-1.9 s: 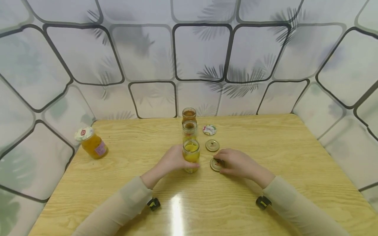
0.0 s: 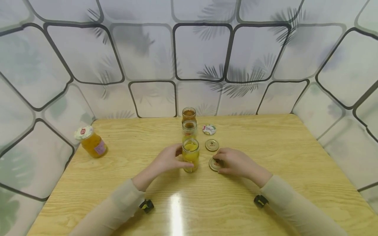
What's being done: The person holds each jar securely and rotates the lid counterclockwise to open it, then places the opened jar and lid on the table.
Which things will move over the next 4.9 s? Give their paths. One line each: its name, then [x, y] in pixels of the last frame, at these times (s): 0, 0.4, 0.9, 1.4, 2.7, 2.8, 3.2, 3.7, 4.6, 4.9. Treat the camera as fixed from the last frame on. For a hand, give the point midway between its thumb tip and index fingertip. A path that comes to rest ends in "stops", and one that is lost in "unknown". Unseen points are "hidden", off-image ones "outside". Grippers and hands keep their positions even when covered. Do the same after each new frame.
left hand: [192, 156] [187, 153] [183, 151] [167, 139] [101, 116] [97, 116] [86, 118] [83, 125] [89, 137] [89, 138]

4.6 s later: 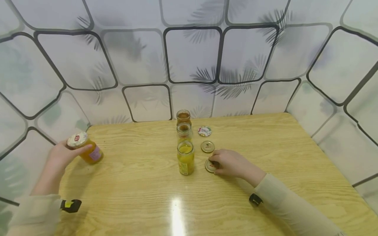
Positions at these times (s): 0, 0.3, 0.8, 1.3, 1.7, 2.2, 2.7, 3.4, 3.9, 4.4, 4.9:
glass jar of orange fruit with purple label: [89, 151] [88, 151] [88, 150] [87, 149] [87, 149] [87, 150] [86, 150] [101, 146] [115, 144] [126, 146] [139, 149]
white floral lid with red logo: [78, 140] [78, 140] [78, 139] [78, 138] [78, 138] [78, 140] [76, 140] [91, 133] [107, 130] [120, 132] [133, 134]
left hand: [83, 143] [83, 144] [89, 147] [92, 146] [92, 146] [92, 147] [92, 147] [107, 144] [123, 144] [136, 148] [149, 150]

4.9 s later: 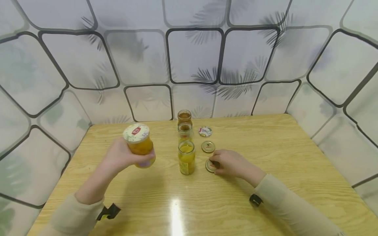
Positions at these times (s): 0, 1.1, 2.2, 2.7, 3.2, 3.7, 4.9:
glass jar of orange fruit with purple label: [141, 147] [164, 159] [179, 168] [184, 171] [188, 173] [192, 175] [194, 178]
white floral lid with red logo: [136, 132] [162, 144] [179, 154] [185, 158] [189, 160] [194, 163] [196, 168]
left hand: [151, 149] [171, 163] [185, 172] [189, 177] [193, 180] [198, 182] [201, 182]
right hand: [213, 167] [213, 166] [213, 156] [210, 149] [202, 152] [195, 162] [193, 170]

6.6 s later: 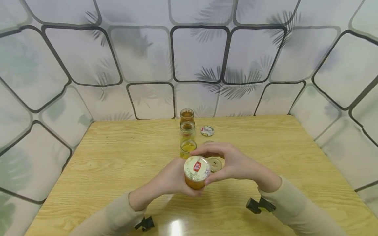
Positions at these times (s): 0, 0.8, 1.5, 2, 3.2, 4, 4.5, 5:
white floral lid with red logo: [197, 168] [197, 168] [198, 166] [203, 165] [216, 165] [219, 177] [219, 184] [220, 187]
left hand: [202, 182] [203, 182] [202, 182] [200, 182] [197, 185] [194, 187] [194, 189] [195, 190]
right hand: [198, 168] [198, 168] [200, 166] [205, 164] [216, 165] [219, 176] [219, 182] [220, 186]

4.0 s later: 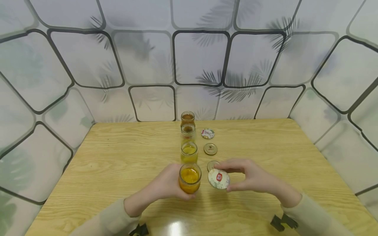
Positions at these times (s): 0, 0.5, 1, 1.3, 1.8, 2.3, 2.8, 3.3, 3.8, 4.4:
glass jar of orange fruit with purple label: [190, 179] [190, 182] [190, 182] [190, 183] [190, 184] stops
white floral lid with red logo: [219, 178] [219, 186] [220, 189] [222, 190] stops
left hand: [195, 188] [195, 191] [195, 192] [194, 192] [195, 193] [194, 195] [196, 196] [197, 197] [197, 192] [197, 190]
right hand: [219, 178] [219, 184] [220, 187] [221, 189] stops

